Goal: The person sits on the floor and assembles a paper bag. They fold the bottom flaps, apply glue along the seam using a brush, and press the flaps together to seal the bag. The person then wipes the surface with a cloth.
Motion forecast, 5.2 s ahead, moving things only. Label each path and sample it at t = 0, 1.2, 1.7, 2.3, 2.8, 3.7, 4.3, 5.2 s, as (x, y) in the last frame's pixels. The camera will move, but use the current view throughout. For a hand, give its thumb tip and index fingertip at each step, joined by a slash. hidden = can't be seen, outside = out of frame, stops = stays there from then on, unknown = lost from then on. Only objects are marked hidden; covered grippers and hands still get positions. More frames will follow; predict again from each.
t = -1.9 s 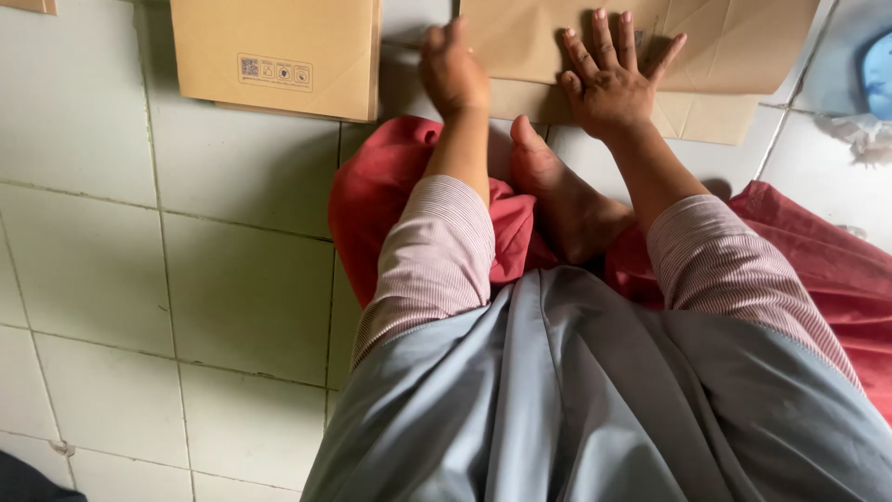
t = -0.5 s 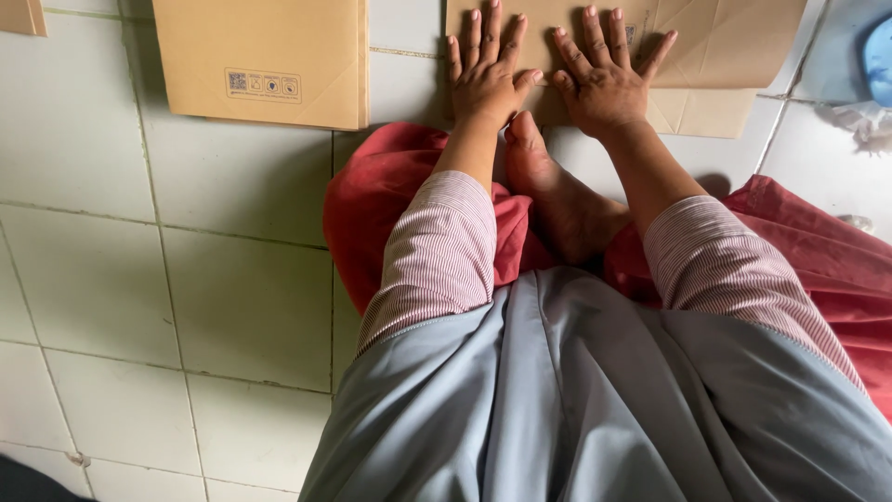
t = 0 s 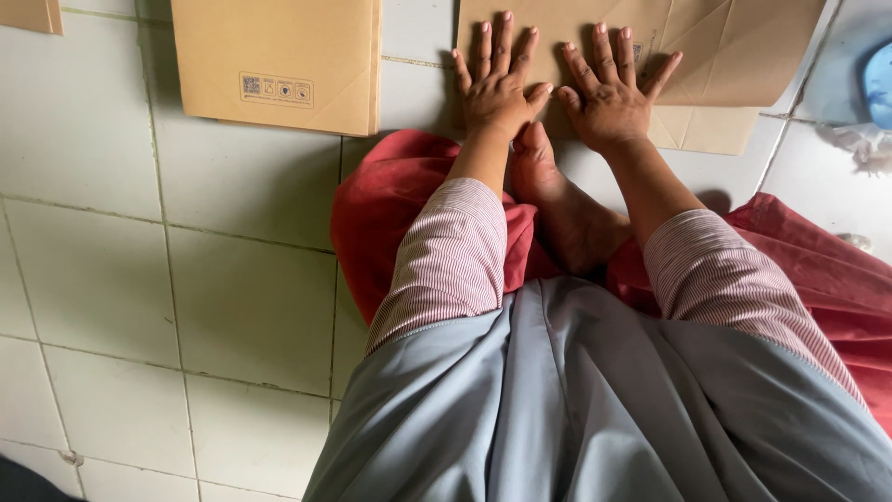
brown printed paper bag sheet: (634, 47) (621, 54) (619, 67) (611, 64) (621, 52) (629, 41) (627, 2) (640, 73)
left hand: (548, 86)/(534, 28) (553, 91)/(528, 29) (554, 90)/(530, 28) (555, 90)/(530, 27) (538, 86)/(519, 27) (439, 80)/(426, 38) (464, 47)/(442, 23) (566, 135)/(557, 72)
right hand: (558, 87)/(563, 43) (605, 88)/(618, 38) (703, 89)/(742, 59) (809, 91)/(814, 80) (586, 115)/(589, 70) (589, 112)/(591, 67) (576, 111)/(582, 68) (584, 153)/(590, 105)

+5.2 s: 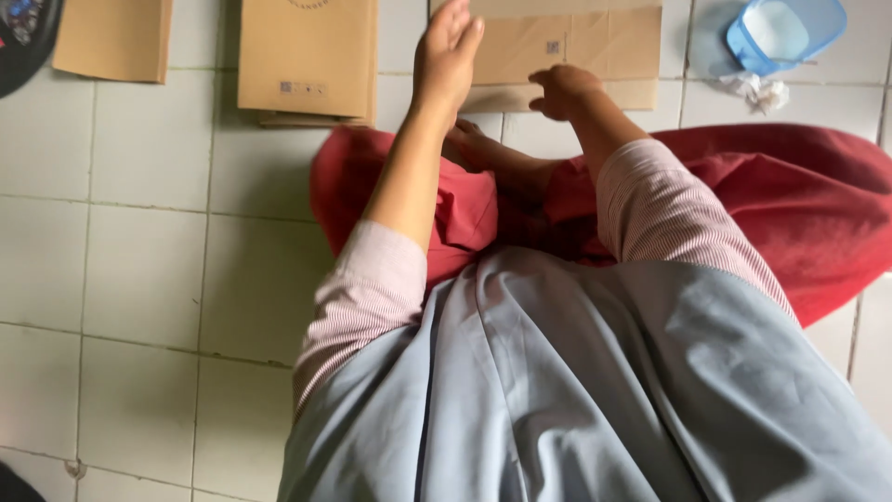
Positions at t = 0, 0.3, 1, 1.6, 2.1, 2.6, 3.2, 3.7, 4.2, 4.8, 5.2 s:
brown printed paper bag sheet: (557, 39) (558, 46) outside outside outside outside (565, 19) (547, 23) (542, 17) (540, 17) (532, 26)
left hand: (480, 18)/outside outside (522, 115)/(531, 85) (517, 103)/(525, 94) (514, 76)/(522, 71) (513, 102)/(526, 95) (517, 128)/(529, 106) (541, 40)/outside (535, 34)/outside (537, 19)/outside (535, 23)/outside
right hand: (530, 105)/(530, 75) (538, 91)/(533, 58) (586, 17)/outside unknown

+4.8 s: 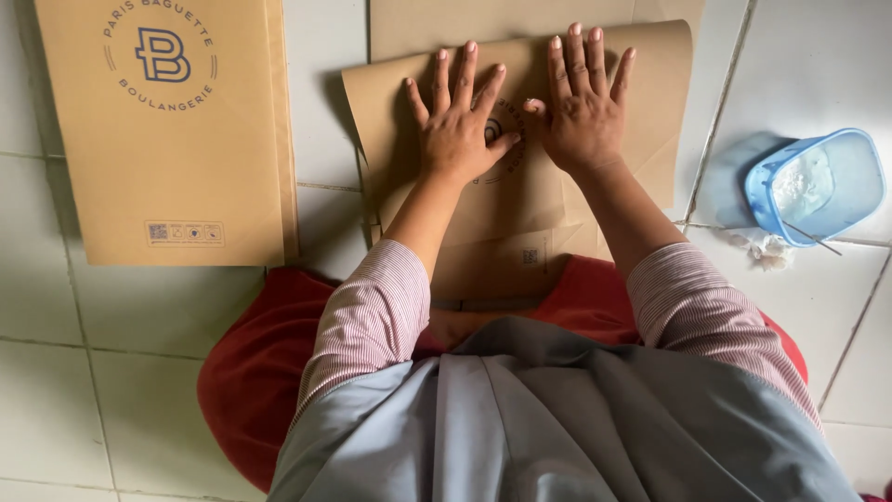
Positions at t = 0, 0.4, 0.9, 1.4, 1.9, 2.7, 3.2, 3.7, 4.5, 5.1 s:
brown printed paper bag sheet: (519, 151) (507, 152) (515, 154) (547, 158) (551, 156) (559, 158) (550, 163) (550, 161) (551, 163) (543, 159)
left hand: (514, 138)/(504, 66) (511, 141)/(498, 69) (505, 140)/(481, 68) (534, 126)/(521, 55) (517, 128)/(482, 39) (496, 93)/(495, 33) (506, 97)/(493, 38) (506, 95)/(492, 36) (505, 90)/(495, 35) (453, 57)/(387, 28)
right hand: (523, 100)/(552, 40) (520, 111)/(546, 50) (519, 116)/(548, 55) (551, 101)/(586, 45) (550, 101)/(583, 47) (495, 88)/(512, 41) (580, 87)/(609, 48) (629, 77)/(665, 43) (501, 79)/(521, 31) (584, 91)/(622, 51)

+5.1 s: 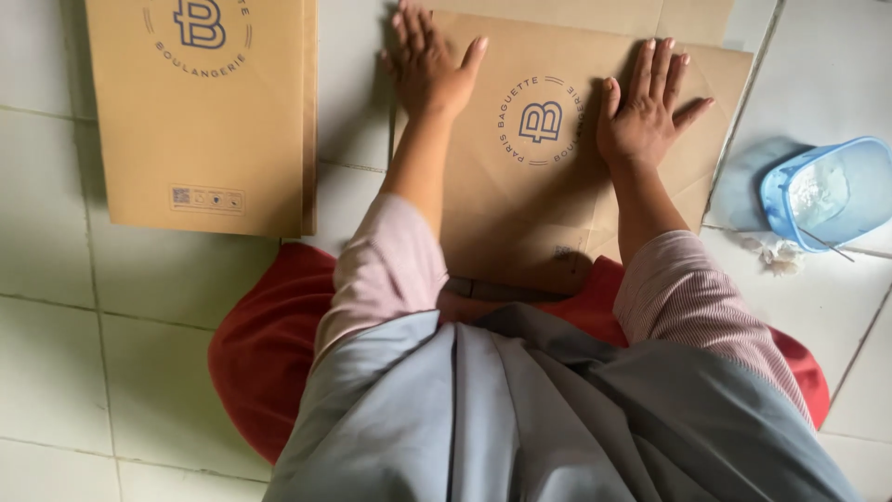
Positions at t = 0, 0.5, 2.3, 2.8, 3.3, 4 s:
brown printed paper bag sheet: (564, 146) (569, 159) hidden hidden (603, 175) (603, 122)
left hand: (482, 40)/(419, 7) (435, 172)/(406, 145) unknown
right hand: (611, 79)/(652, 42) (664, 143)/(725, 124) unknown

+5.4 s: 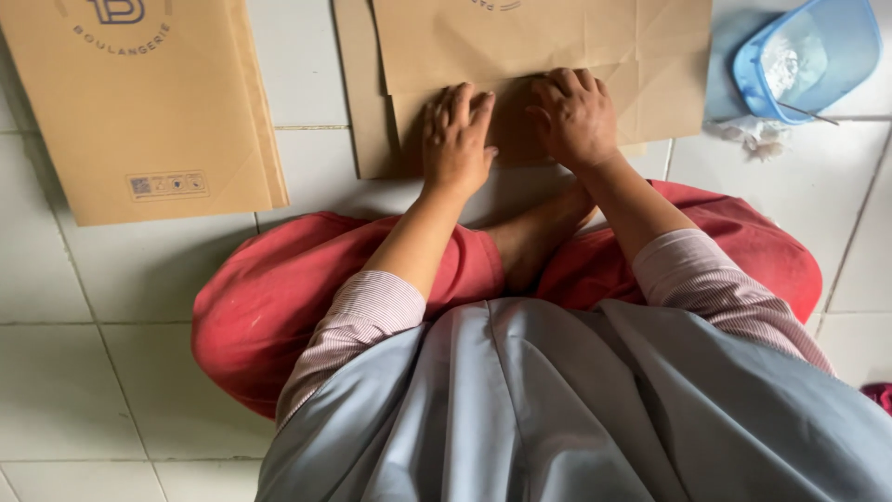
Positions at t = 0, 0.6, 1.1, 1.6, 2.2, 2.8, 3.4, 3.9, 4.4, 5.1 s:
brown printed paper bag sheet: (544, 72) (539, 69) (564, 104) (558, 95) (556, 73) (551, 72) (563, 87) (576, 91) (571, 82) (571, 77)
thin glue brush: (807, 113) (807, 113) (807, 113) (793, 108) (798, 89) (812, 57) (842, 60) (868, 19) (439, 82) (421, 83)
left hand: (494, 152)/(493, 94) (494, 157)/(488, 72) (481, 186)/(480, 156) (484, 201)/(475, 131) (480, 179)/(444, 103) (478, 142)/(443, 87) (463, 130)/(444, 87) (474, 130)/(423, 84) (469, 124)/(426, 91) (468, 125)/(425, 91)
right hand: (528, 109)/(535, 84) (538, 109)/(557, 80) (621, 205)/(621, 187) (802, 117)/(822, 109) (813, 76)/(820, 71) (831, 54)/(828, 55) outside/(890, 66) (891, 52)/(884, 49) (468, 66)/(477, 78) (454, 75)/(455, 84)

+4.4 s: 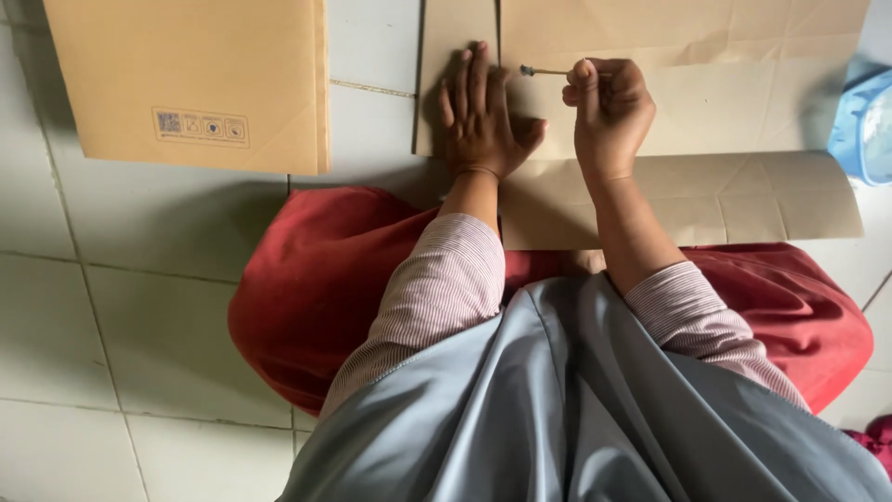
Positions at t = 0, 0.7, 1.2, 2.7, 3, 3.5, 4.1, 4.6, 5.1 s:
thin glue brush: (549, 71) (523, 67) (541, 69) (557, 71) (520, 72) (527, 67) (530, 65) (571, 65) (606, 61)
right hand: (587, 60)/(586, 75) (561, 66)/(558, 75) (577, 70)/(574, 76) (593, 74)/(589, 77) (552, 74)/(550, 80) (560, 69)/(557, 72) (567, 64)/(562, 70) (613, 60)/(607, 69) (662, 47)/(661, 60)

